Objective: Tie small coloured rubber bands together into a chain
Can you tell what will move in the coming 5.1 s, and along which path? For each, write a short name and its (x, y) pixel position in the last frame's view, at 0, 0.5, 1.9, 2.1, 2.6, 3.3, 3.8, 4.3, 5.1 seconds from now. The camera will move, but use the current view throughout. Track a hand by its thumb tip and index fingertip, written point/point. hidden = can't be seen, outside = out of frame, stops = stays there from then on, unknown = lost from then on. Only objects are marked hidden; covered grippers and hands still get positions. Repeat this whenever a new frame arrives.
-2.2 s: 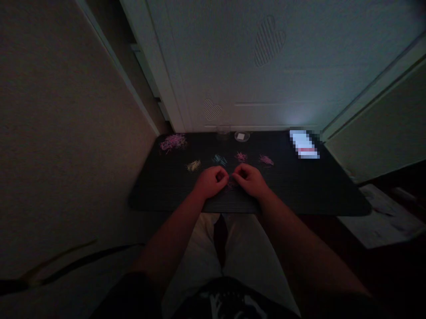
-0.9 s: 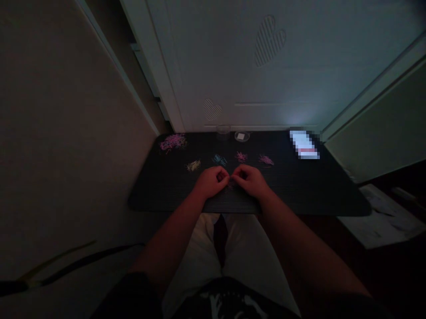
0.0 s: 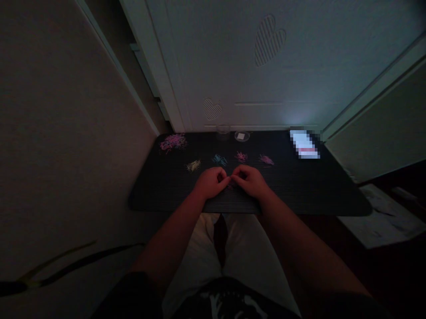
left hand: (230, 180)/(224, 181) (229, 179)/(227, 177) (230, 177)/(227, 179) (229, 178)/(228, 177) (227, 177)/(228, 177) (225, 176)/(227, 175) (223, 179)/(223, 181) (223, 177)/(223, 177) (221, 176)/(221, 177)

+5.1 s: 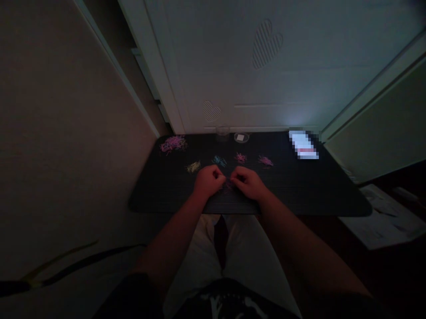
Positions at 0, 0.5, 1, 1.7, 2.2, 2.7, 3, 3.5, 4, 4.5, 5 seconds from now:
small pink rubber band: hidden hidden hidden (225, 170) (212, 167) (224, 163) (243, 157) hidden hidden hidden hidden
left hand: (221, 177)/(221, 178) (220, 178)/(221, 179) (228, 179)/(228, 174) (223, 172)/(222, 173) (209, 169)/(209, 168) (222, 165)/(221, 163) (240, 156)/(241, 155) (230, 148)/(231, 147) (225, 175)/(228, 173) (225, 179)/(230, 175) (228, 180)/(228, 179)

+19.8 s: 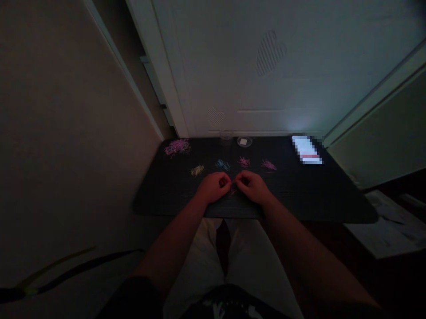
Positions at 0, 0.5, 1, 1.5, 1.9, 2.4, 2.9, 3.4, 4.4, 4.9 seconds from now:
small pink rubber band: hidden hidden hidden (239, 174) (247, 164) hidden hidden hidden hidden hidden
left hand: (230, 185)/(230, 185) (229, 185)/(229, 185) (229, 185)/(229, 185) (229, 184)/(229, 185) (225, 178)/(225, 178) (219, 174)/(224, 173) (221, 176)/(226, 176) (223, 178)/(227, 177) (229, 183)/(229, 184) (228, 184)/(228, 185)
right hand: (237, 183)/(236, 184) (239, 180)/(236, 178) (237, 182)/(234, 180) (241, 175)/(239, 175) (249, 168)/(248, 165) (239, 182)/(233, 181) (244, 188)/(236, 184) (240, 182)/(237, 183) (237, 185)/(234, 180) (235, 186)/(235, 187)

